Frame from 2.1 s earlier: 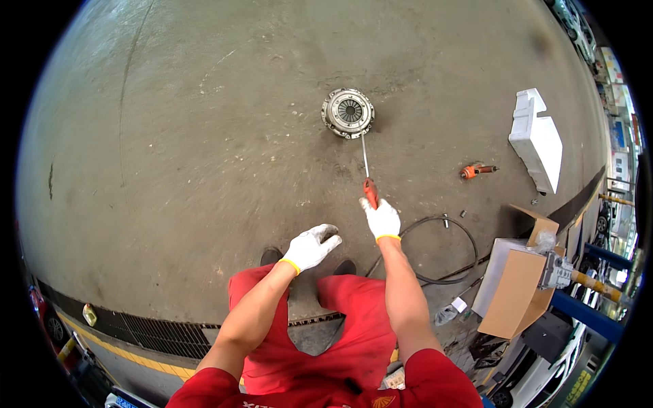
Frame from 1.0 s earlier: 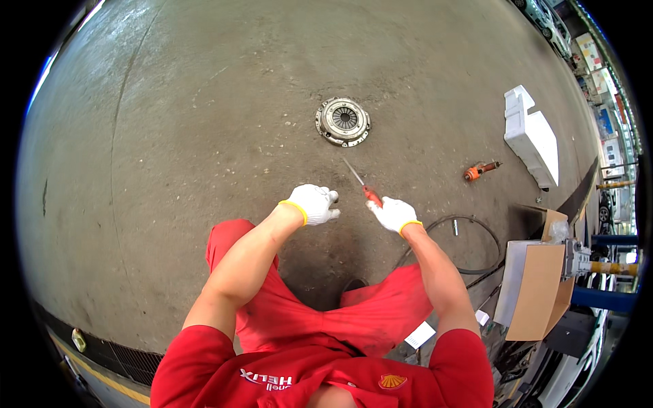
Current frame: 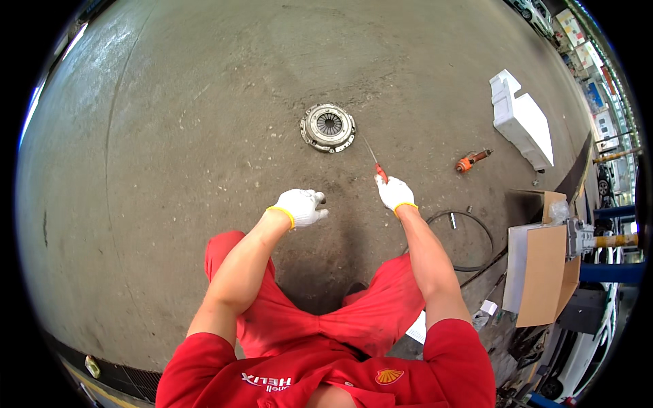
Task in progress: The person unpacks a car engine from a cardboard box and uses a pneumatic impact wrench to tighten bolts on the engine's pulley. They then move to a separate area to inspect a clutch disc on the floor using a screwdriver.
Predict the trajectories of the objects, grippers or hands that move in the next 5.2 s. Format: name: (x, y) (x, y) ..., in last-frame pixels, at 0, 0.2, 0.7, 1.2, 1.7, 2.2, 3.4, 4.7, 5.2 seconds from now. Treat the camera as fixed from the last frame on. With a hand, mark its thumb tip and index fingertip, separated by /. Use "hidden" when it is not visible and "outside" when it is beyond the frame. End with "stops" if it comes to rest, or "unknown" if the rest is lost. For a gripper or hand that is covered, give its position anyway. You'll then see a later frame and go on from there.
red-handled air blow gun with long metal nozzle: (377, 166) (371, 163) (349, 156) (332, 144) (335, 152) (371, 168) (341, 171) (388, 152) (392, 157)
left hand: (326, 212)/(320, 201) (323, 211)/(317, 200) (326, 213)/(320, 202) (323, 213)/(315, 201) (327, 211)/(320, 199) (333, 208)/(326, 198) (330, 212)/(323, 201) (330, 146)/(319, 132) (344, 144)/(330, 124)
right hand: (376, 177)/(386, 186) (371, 174)/(382, 178) (351, 164)/(363, 159) (330, 154)/(343, 148) (334, 164)/(347, 157) (371, 178)/(384, 174) (347, 180)/(357, 175) (388, 165)/(395, 161) (394, 172)/(400, 169)

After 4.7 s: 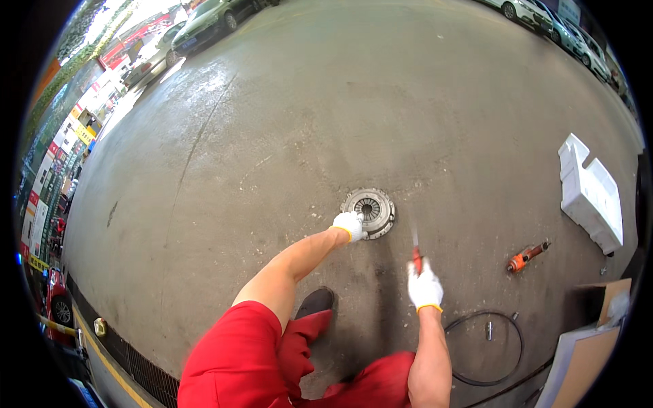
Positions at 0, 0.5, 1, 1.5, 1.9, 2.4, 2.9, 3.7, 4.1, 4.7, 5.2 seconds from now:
round metal clutch pressure plate: (368, 212) (371, 212) (371, 206) (339, 185) (335, 184) (329, 188) (329, 184) (338, 178) (343, 175) stops
red-handled air blow gun with long metal nozzle: (416, 250) (419, 256) (418, 253) (384, 250) (375, 244) (375, 243) (371, 235) (368, 225) (371, 227) (357, 212) (370, 220)
left hand: (366, 234)/(360, 218) (383, 235)/(373, 212) (382, 218)/(372, 196) (329, 164)/(333, 173) (321, 165)/(330, 174) (315, 168)/(324, 177) (318, 170)/(320, 177) (333, 162)/(329, 169) (340, 158)/(336, 161) (354, 164)/(343, 164) (352, 162)/(341, 163)
right hand: (411, 264)/(426, 260) (414, 274)/(429, 270) (412, 269)/(429, 264) (383, 268)/(398, 258) (375, 263)/(389, 257) (376, 259)/(388, 258) (372, 247)/(384, 250) (369, 237)/(376, 243) (371, 241)/(381, 242) (354, 221)/(364, 226) (368, 230)/(377, 232)

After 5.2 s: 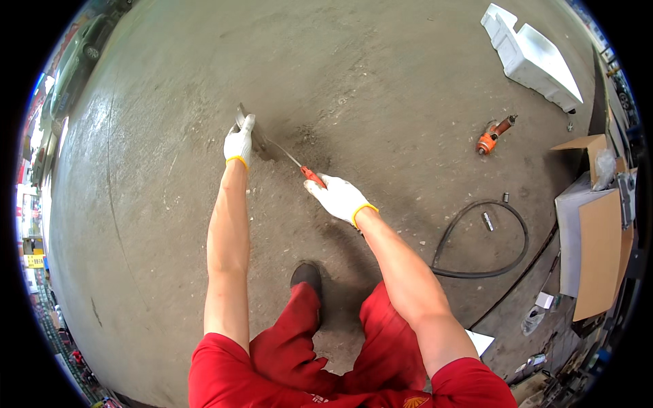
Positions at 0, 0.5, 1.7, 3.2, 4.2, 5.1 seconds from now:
round metal clutch pressure plate: (255, 133) (242, 161) (246, 166) stops
red-handled air blow gun with long metal nozzle: (304, 169) (317, 187) (269, 194) (266, 223) (276, 227) (246, 199)
left hand: (252, 115)/(242, 122) (215, 166)/(225, 170) (318, 330)/(307, 314) (296, 339)/(287, 325) (298, 338)/(289, 323) (295, 334)/(287, 320)
right hand: (307, 184)/(319, 177) (327, 198)/(335, 193) (272, 203)/(279, 188) (267, 236)/(273, 213) (279, 239)/(287, 214) (255, 227)/(264, 193)

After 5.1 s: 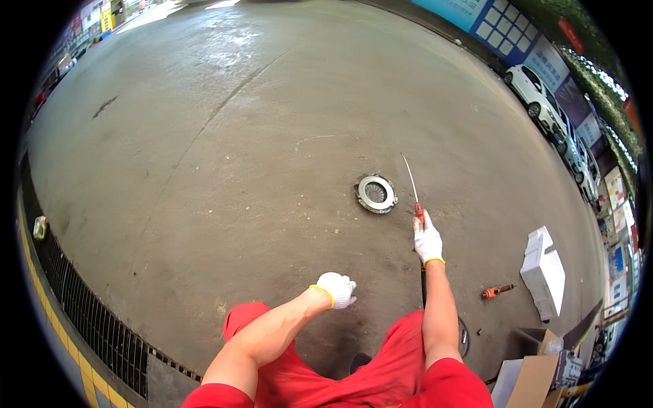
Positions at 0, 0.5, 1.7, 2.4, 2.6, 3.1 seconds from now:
red-handled air blow gun with long metal nozzle: (417, 205) (387, 223) (397, 222) (389, 223) stops
right hand: (412, 219)/(421, 212) (389, 230)/(393, 229) (396, 229)/(402, 226) (389, 229)/(393, 235) stops

